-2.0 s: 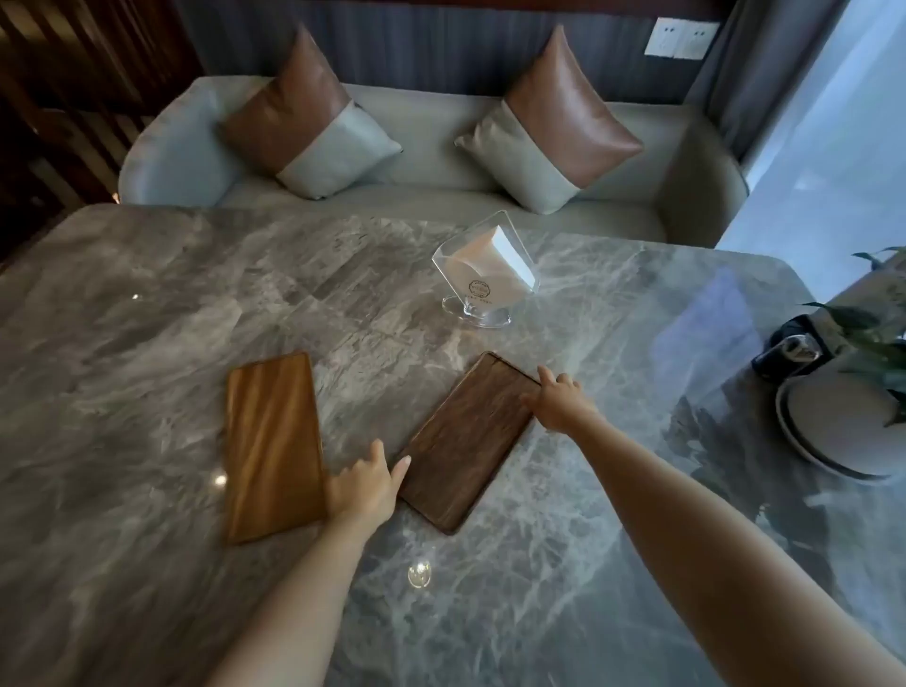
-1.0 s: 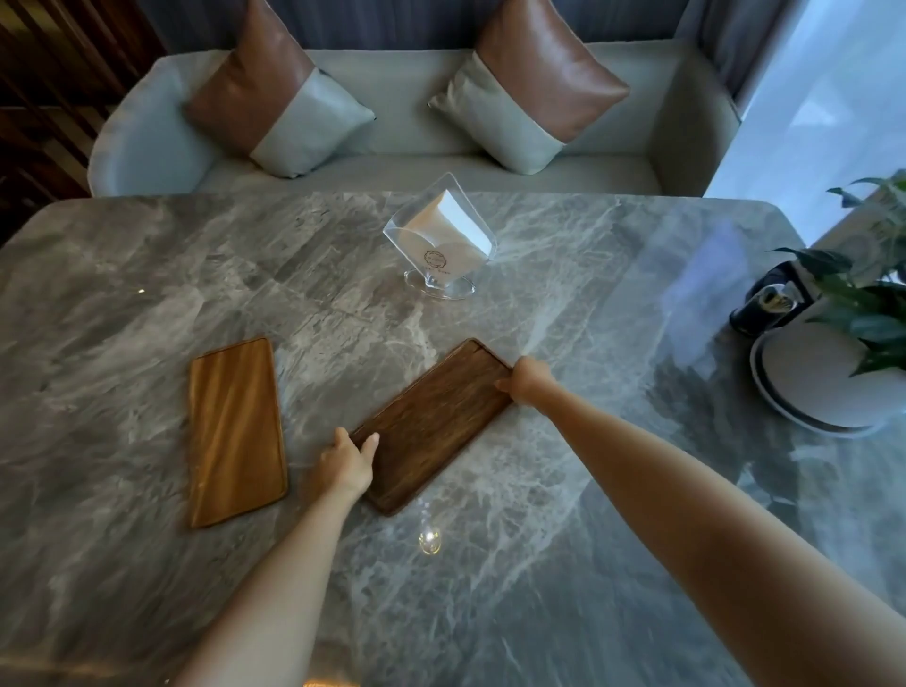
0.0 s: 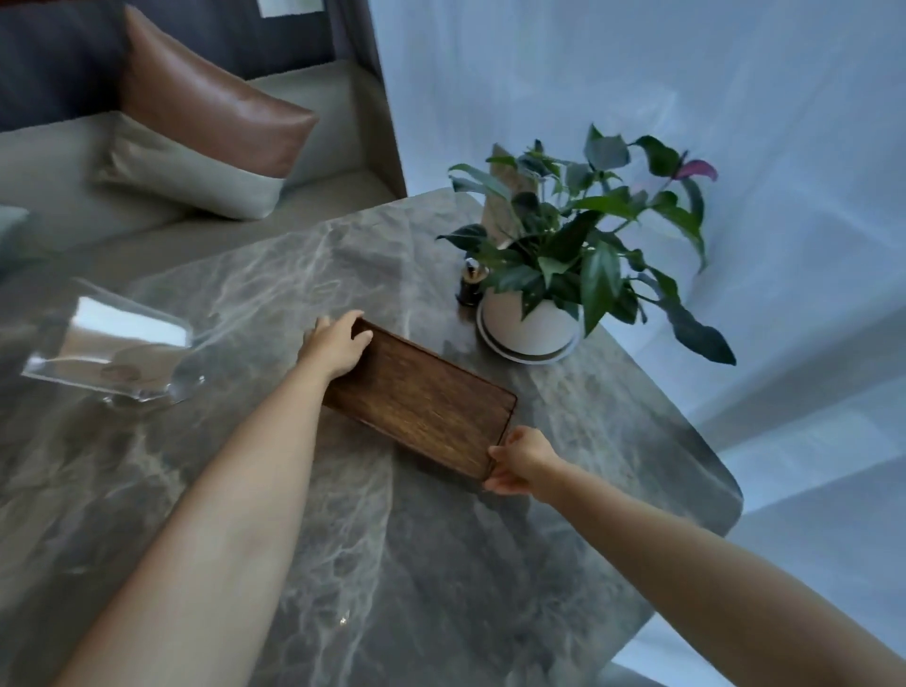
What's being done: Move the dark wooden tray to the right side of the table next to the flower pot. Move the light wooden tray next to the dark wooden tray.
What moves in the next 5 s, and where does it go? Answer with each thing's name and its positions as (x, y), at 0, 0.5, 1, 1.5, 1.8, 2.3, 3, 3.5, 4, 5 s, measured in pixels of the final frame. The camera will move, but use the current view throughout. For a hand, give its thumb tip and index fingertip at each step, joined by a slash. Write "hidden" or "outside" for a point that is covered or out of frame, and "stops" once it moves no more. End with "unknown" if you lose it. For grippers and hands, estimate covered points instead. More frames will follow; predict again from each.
dark wooden tray: (419, 399) (472, 395) (477, 389) (468, 369) stops
light wooden tray: outside outside outside outside outside outside outside outside outside (357, 467)
left hand: (368, 328)/(356, 312) (438, 323)/(423, 309) (444, 324)/(435, 301) (365, 360)/(348, 323) (191, 459)/(150, 419) outside outside outside outside (315, 378)/(325, 347)
right hand: (495, 449)/(502, 449) (512, 452)/(513, 454) (509, 445)/(515, 460) (453, 395)/(475, 382) (289, 403)/(312, 348) outside outside outside (64, 567)/(110, 515) (430, 520)/(429, 535)

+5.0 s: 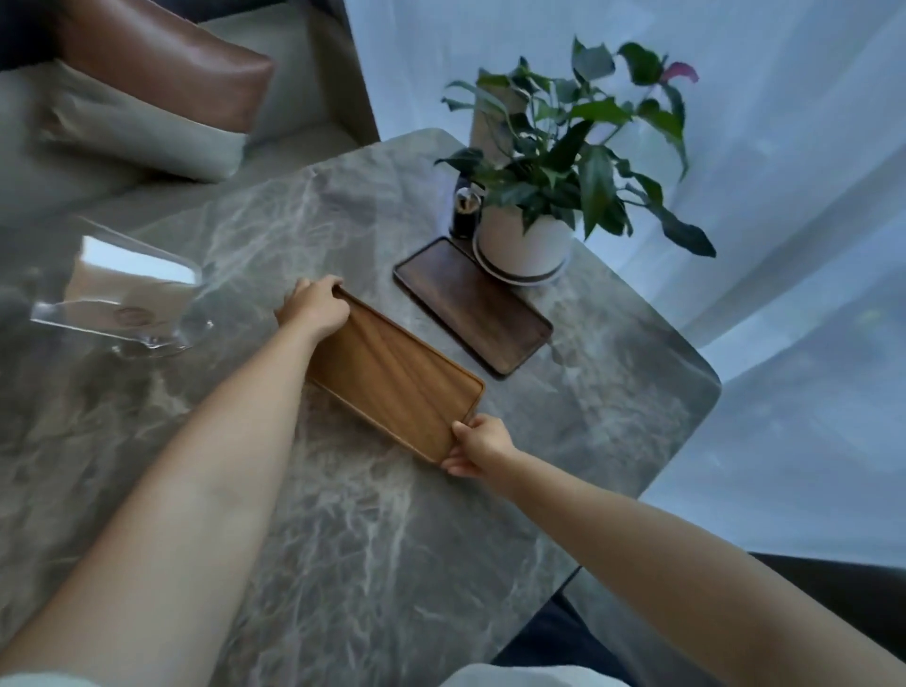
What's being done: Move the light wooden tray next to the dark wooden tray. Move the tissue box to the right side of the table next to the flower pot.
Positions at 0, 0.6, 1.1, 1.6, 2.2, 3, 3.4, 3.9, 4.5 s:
light wooden tray: (388, 375) (416, 362) (420, 351) (411, 352) stops
clear acrylic tissue holder: (125, 293) (125, 293) (125, 293) (125, 293) (125, 293) (139, 299) (208, 345) (316, 411) (567, 313)
left hand: (333, 304)/(336, 278) (377, 303)/(370, 286) (386, 300)/(376, 270) (338, 270)/(314, 227) (83, 293)/outside (136, 319)/(80, 289) (201, 369)/(155, 339) (304, 445)/(257, 404) (548, 336)/(525, 263)
right hand: (456, 422)/(459, 431) (461, 415)/(461, 425) (464, 399)/(464, 418) (404, 321)/(438, 309) (132, 288)/(132, 190) (164, 300)/(146, 242) (234, 347)/(222, 288) (338, 429)/(335, 358) (592, 342)/(616, 270)

